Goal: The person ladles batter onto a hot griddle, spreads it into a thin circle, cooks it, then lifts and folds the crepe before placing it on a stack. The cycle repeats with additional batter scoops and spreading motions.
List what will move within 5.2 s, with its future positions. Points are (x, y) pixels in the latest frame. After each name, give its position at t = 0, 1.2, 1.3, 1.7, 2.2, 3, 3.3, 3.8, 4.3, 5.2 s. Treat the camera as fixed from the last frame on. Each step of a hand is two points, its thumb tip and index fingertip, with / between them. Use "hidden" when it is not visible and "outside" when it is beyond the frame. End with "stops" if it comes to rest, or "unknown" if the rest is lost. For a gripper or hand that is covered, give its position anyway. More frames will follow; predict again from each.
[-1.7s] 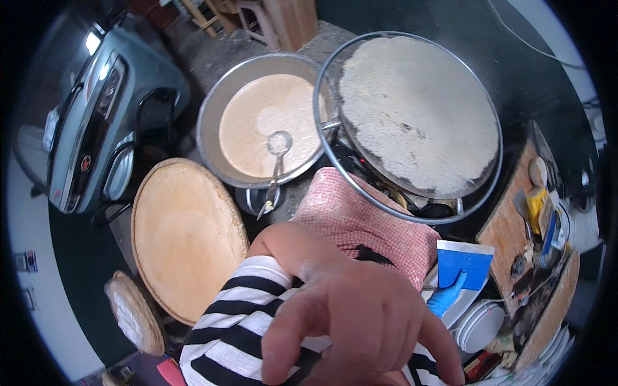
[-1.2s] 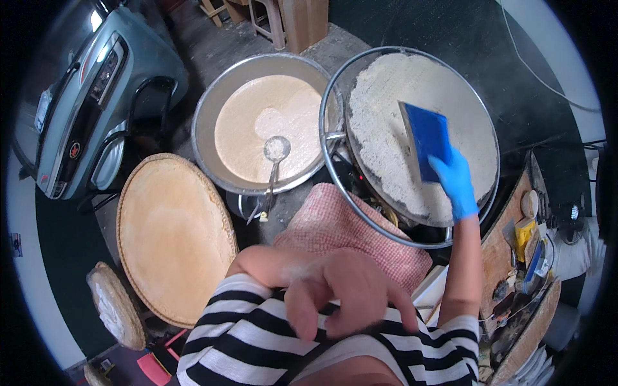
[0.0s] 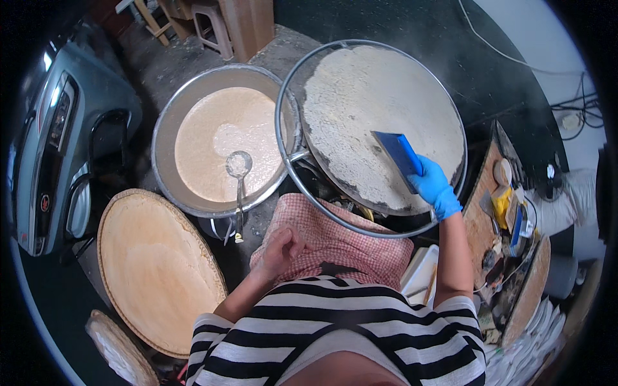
blue scraper with metal blade: (398, 159) (359, 176) (359, 157) (346, 181) (392, 210) (396, 240) (393, 236) (397, 238) (368, 207) (271, 168)
left hand: (288, 229)/(294, 246) (307, 237)/(308, 247) (306, 237)/(307, 248) (310, 237)/(309, 246) (315, 231)/(313, 239) (307, 211)/(310, 216) (306, 217)/(310, 214) (252, 205)/(250, 201) (248, 207)/(250, 212) (250, 249)/(241, 236)
right hand: (410, 176)/(405, 161) (356, 191)/(353, 176) (353, 172)/(353, 160) (343, 196)/(339, 179) (384, 221)/(385, 205) (404, 248)/(406, 237) (400, 245)/(404, 236) (403, 245)/(404, 236) (378, 217)/(374, 209) (280, 168)/(278, 166)

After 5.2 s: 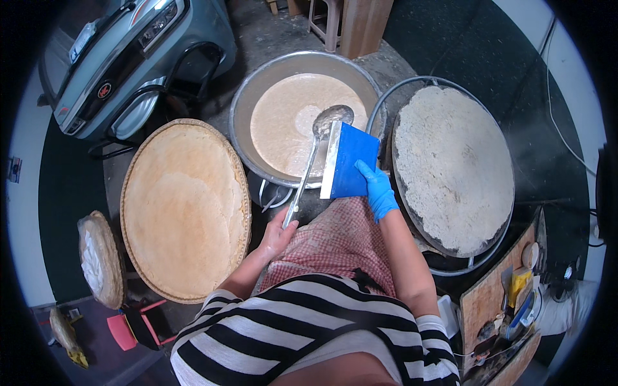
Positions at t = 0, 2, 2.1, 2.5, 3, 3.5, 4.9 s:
blue scraper with metal blade: (350, 160) (427, 132) (424, 133) (433, 188) (443, 246) (406, 233) (439, 227)
left hand: (295, 223)/(292, 208) (303, 193)/(297, 183) (308, 195)/(303, 184) (334, 210)/(330, 200) (343, 212)/(341, 203) (357, 177)/(357, 176) (367, 164)/(366, 174)
right hand: (359, 163)/(356, 161) (444, 151)/(435, 137) (442, 151)/(433, 138) (444, 196)/(437, 191) (451, 269)/(454, 254) (412, 249)/(415, 232) (443, 238)/(442, 234)

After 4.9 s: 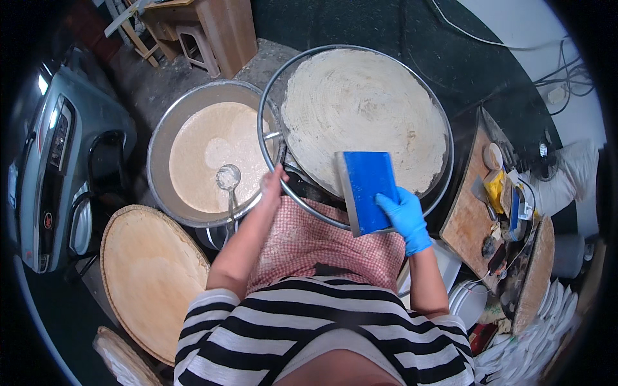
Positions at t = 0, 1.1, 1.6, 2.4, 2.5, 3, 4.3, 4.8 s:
blue scraper with metal blade: (368, 190) (294, 167) (292, 153) (287, 128) (287, 127) (287, 118) (335, 85) (323, 105)
large thin crepe: (365, 118) (362, 123) (363, 118) (366, 116) (365, 116) (366, 114) (398, 113) (387, 106)
left hand: (281, 166)/(285, 175) (278, 167)/(283, 171) (302, 186)/(304, 189) (291, 180)/(296, 187) (314, 202)/(317, 208) (314, 203)/(319, 210) (295, 223)/(301, 226) (292, 220)/(299, 224)
right hand: (377, 199)/(377, 195) (309, 185)/(308, 174) (311, 167)/(307, 159) (305, 140)/(302, 136) (304, 138)/(302, 137) (305, 129)/(304, 128) (350, 88)/(349, 91) (362, 88)/(364, 87)

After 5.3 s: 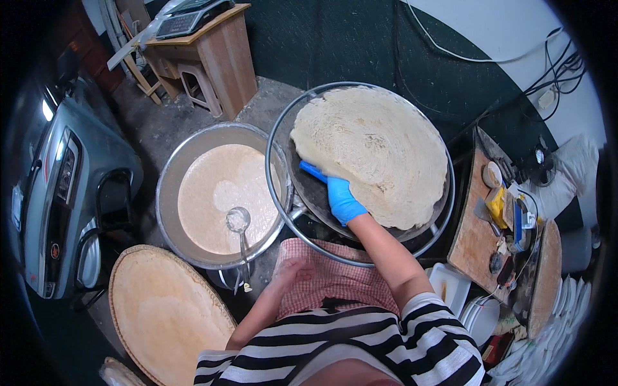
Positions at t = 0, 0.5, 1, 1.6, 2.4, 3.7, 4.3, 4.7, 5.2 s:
blue scraper with metal blade: (315, 172) (337, 188) (358, 203) (385, 221) (435, 248) (336, 283) (345, 253) (386, 242) (468, 249)
large thin crepe: (371, 152) (386, 140) (376, 145) (366, 141) (311, 154) (166, 354) (169, 355) (165, 319) (165, 319)
left hand: (303, 259)/(310, 262) (302, 258)/(309, 261) (308, 249)/(310, 249) (343, 191)/(344, 188) (280, 130)/(277, 123) (210, 367)/(211, 364) (211, 368)/(213, 371) (205, 362)/(203, 370) (240, 254)/(233, 251)
right hand: (334, 164)/(335, 158) (371, 152)/(374, 144) (371, 209)/(371, 199) (394, 238)/(393, 221) (432, 262)/(438, 248) (362, 285)/(360, 247) (375, 255)/(371, 238) (404, 249)/(405, 237) (471, 250)/(469, 250)

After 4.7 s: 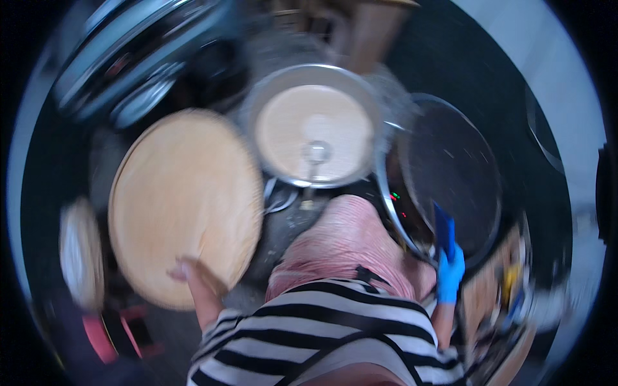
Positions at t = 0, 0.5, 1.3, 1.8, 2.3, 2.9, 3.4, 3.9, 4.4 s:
blue scraper with metal blade: (444, 230) (477, 293) (482, 290) stops
long metal ladle: (314, 172) (311, 168) (319, 165) (306, 132) (307, 143) (329, 157) (327, 159) (326, 151) (331, 140)
T-shaped wooden spreader with metal handle: (442, 325) (442, 325) (415, 339) (432, 323) (435, 323) (435, 325) (443, 343) (440, 334) (466, 286)
left hand: (177, 259)/(170, 266) (293, 179)/(286, 174) (304, 175)/(306, 179) (298, 165)/(292, 161) (299, 174)/(295, 171) (321, 176)/(321, 175) (310, 178)/(312, 176) (309, 166)/(307, 166) (309, 155)/(307, 156)
right hand: (444, 251)/(449, 243) (474, 300)/(471, 300) (397, 333)/(392, 332) (415, 317)/(408, 319) (417, 321)/(409, 323) (419, 326)/(409, 329) (416, 332)/(405, 335) (416, 336)/(404, 340) (442, 293)/(436, 292)

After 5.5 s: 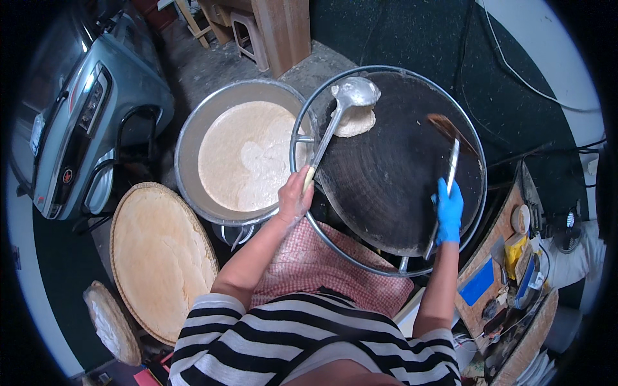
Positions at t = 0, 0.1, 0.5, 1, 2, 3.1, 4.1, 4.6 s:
long metal ladle: (329, 133) (330, 130) (283, 154) (255, 203) stops
T-shaped wooden spreader with metal handle: (453, 164) (435, 140) (379, 120) (381, 146) (374, 169) (389, 195) (394, 191) (381, 176)
left hand: (310, 183)/(309, 164) (316, 181)/(317, 167) (270, 193)/(281, 189) (252, 222)/(255, 228) (320, 214)/(320, 220) (315, 205)/(317, 211) (309, 195)/(312, 203) (325, 225)/(328, 231)
right hand: (440, 181)/(443, 177) (429, 159)/(436, 149) (381, 132)/(383, 115) (384, 162)/(385, 142) (380, 194)/(380, 172) (394, 224)/(394, 199) (399, 214)/(398, 189) (384, 199)/(387, 177)

